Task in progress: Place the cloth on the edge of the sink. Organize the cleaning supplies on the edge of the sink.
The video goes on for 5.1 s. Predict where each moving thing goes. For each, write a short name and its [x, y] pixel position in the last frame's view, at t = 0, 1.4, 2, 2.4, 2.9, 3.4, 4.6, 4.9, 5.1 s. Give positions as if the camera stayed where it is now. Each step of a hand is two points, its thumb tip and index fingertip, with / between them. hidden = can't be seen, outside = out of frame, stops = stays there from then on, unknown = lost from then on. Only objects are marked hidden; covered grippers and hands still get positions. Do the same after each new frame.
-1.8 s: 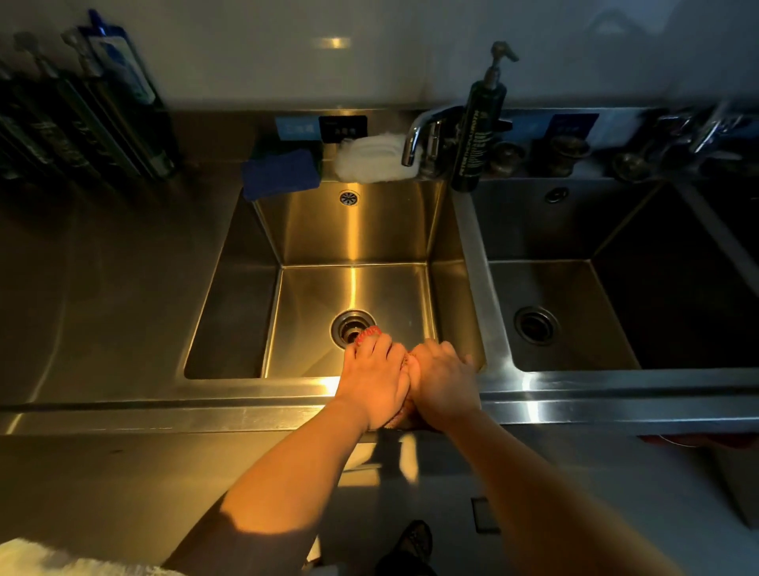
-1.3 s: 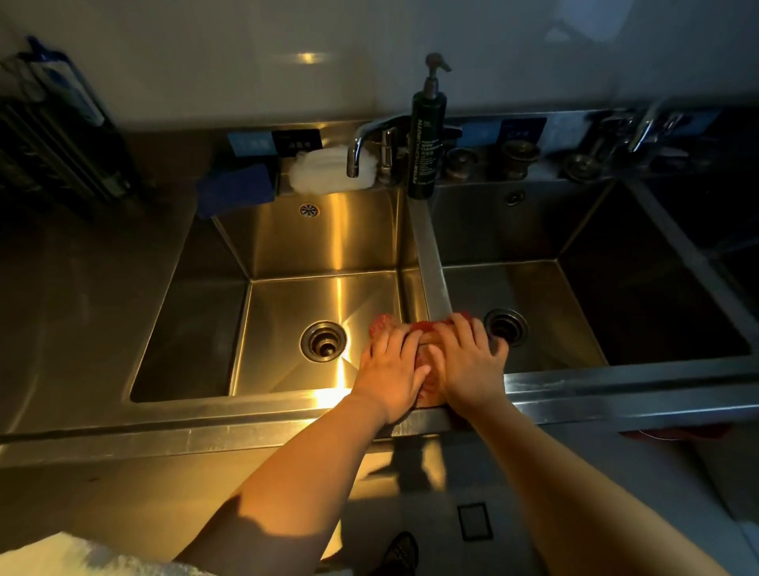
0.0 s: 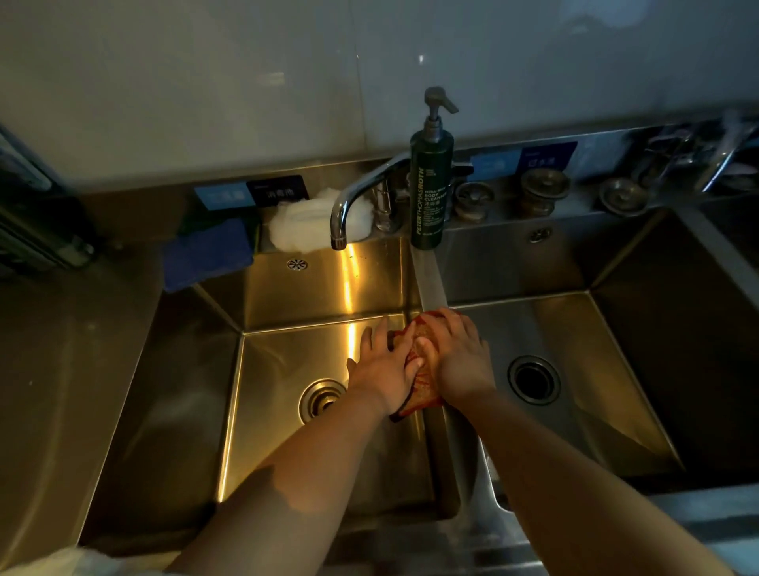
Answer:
red and tan cloth: [421, 366] [421, 398] [388, 392] [323, 385] [160, 427] [122, 469] [8, 507] stops
left hand: [419, 357]/[411, 321] [415, 433]/[403, 376] [389, 459]/[366, 373] [271, 439]/[272, 374] [3, 497]/[20, 433] outside [189, 373]/[205, 336] [219, 338]/[229, 309] [212, 324]/[216, 301]
right hand: [423, 335]/[424, 314] [432, 389]/[437, 372] [396, 395]/[393, 384] [297, 395]/[301, 381] [45, 441]/[60, 429] outside [262, 362]/[266, 349] [270, 330]/[271, 319] [252, 310]/[255, 296]

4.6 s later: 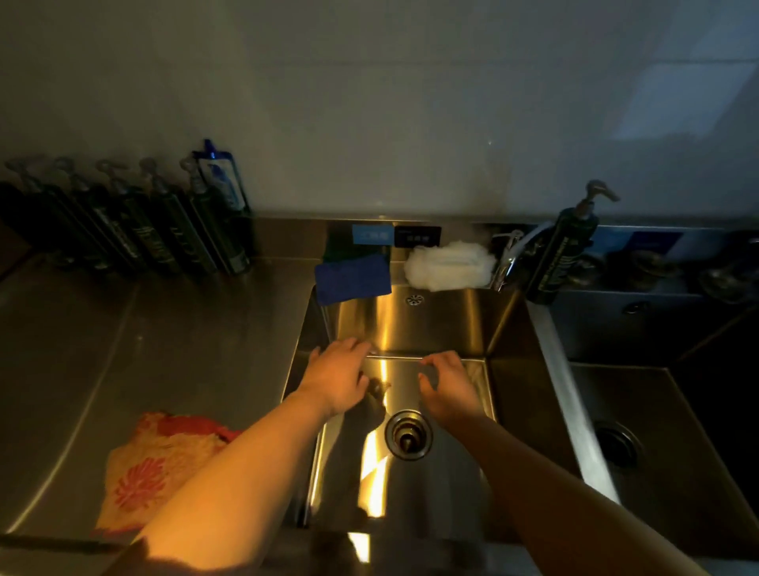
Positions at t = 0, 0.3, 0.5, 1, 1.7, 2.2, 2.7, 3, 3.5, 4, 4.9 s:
blue and yellow sponge stack: [352, 278] [352, 278] [352, 278] [354, 274] [361, 265] [357, 268] [346, 270] [332, 286] [281, 334] [214, 348] [201, 372]
white fluffy scrubber: [449, 267] [449, 267] [449, 267] [449, 267] [449, 265] [450, 265] [433, 265] [410, 276] [376, 314] [321, 323] [212, 320]
left hand: [365, 374]/[375, 346] [384, 350]/[390, 327] [374, 338]/[376, 319] [355, 305]/[367, 266] [364, 288]/[378, 239] [353, 286]/[368, 254] [344, 290]/[358, 254] [331, 303]/[342, 267] [280, 348]/[291, 307] [203, 359]/[233, 320] [188, 361]/[162, 278]
right hand: [421, 376]/[420, 366] [426, 350]/[422, 341] [407, 331]/[406, 320] [411, 290]/[414, 262] [420, 286]/[431, 242] [428, 286]/[431, 245] [417, 286]/[415, 262] [398, 295]/[397, 264] [373, 338]/[363, 296] [312, 325]/[320, 302] [203, 303]/[204, 286]

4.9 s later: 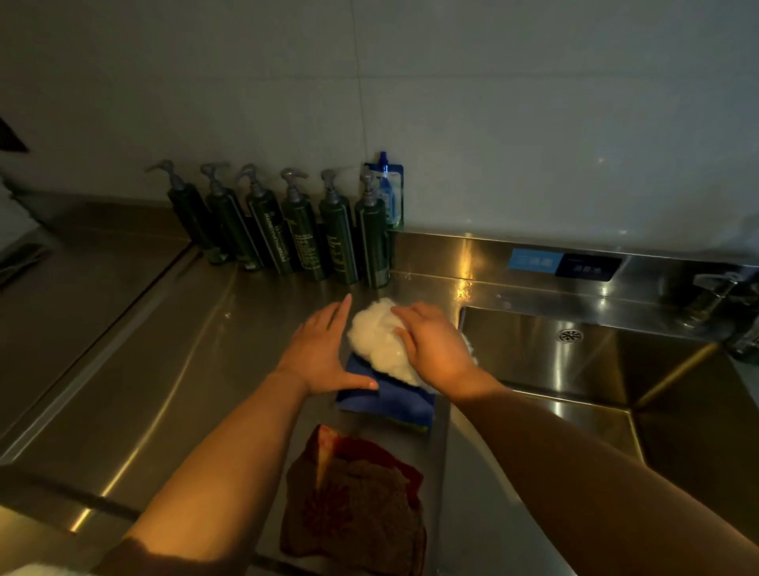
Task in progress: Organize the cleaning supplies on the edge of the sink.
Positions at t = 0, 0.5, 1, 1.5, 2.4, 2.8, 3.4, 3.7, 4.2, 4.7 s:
blue and yellow sponge stack: [387, 398] [396, 416] [397, 388] [406, 366] [424, 366] stops
white fluffy scrubber: [397, 343] [398, 372] [403, 346] [415, 330] [423, 330] stops
left hand: [376, 385]/[348, 293] [385, 408]/[386, 330] [394, 371]/[387, 307] [404, 356]/[387, 288] [569, 361]/[564, 333] [722, 370]/[711, 345] [735, 309]/[711, 298] [710, 307]/[688, 293] [694, 321]/[673, 306] [702, 342]/[681, 319]
right hand: [396, 326]/[391, 306] [394, 386]/[406, 333] [399, 378]/[427, 324] [415, 352]/[443, 307] [579, 382]/[586, 355] [746, 402]/[751, 381] outside outside outside outside

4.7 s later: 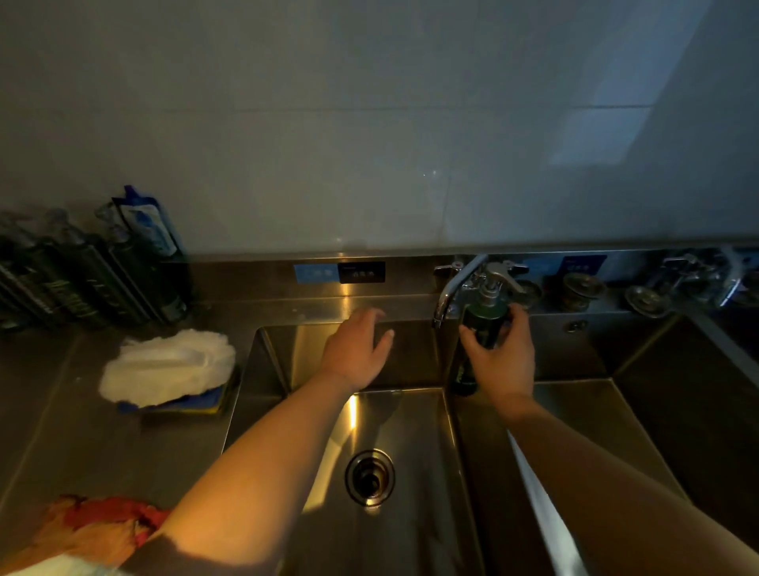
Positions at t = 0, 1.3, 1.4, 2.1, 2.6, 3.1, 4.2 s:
dark green pump bottle: [479, 335] [218, 267] [207, 271] [186, 269] [185, 269] [186, 269] [152, 275]
left hand: [392, 328]/[385, 310] [180, 292]/[175, 273] [178, 298]/[173, 280] [170, 295]/[167, 282] [174, 297]/[175, 281] [175, 297]/[175, 283] [146, 419]/[155, 340]
right hand: [461, 336]/[495, 299] [200, 262]/[220, 230] [190, 266]/[208, 234] [171, 267]/[188, 237] [170, 268]/[190, 238] [173, 280]/[195, 255] [145, 410]/[174, 344]

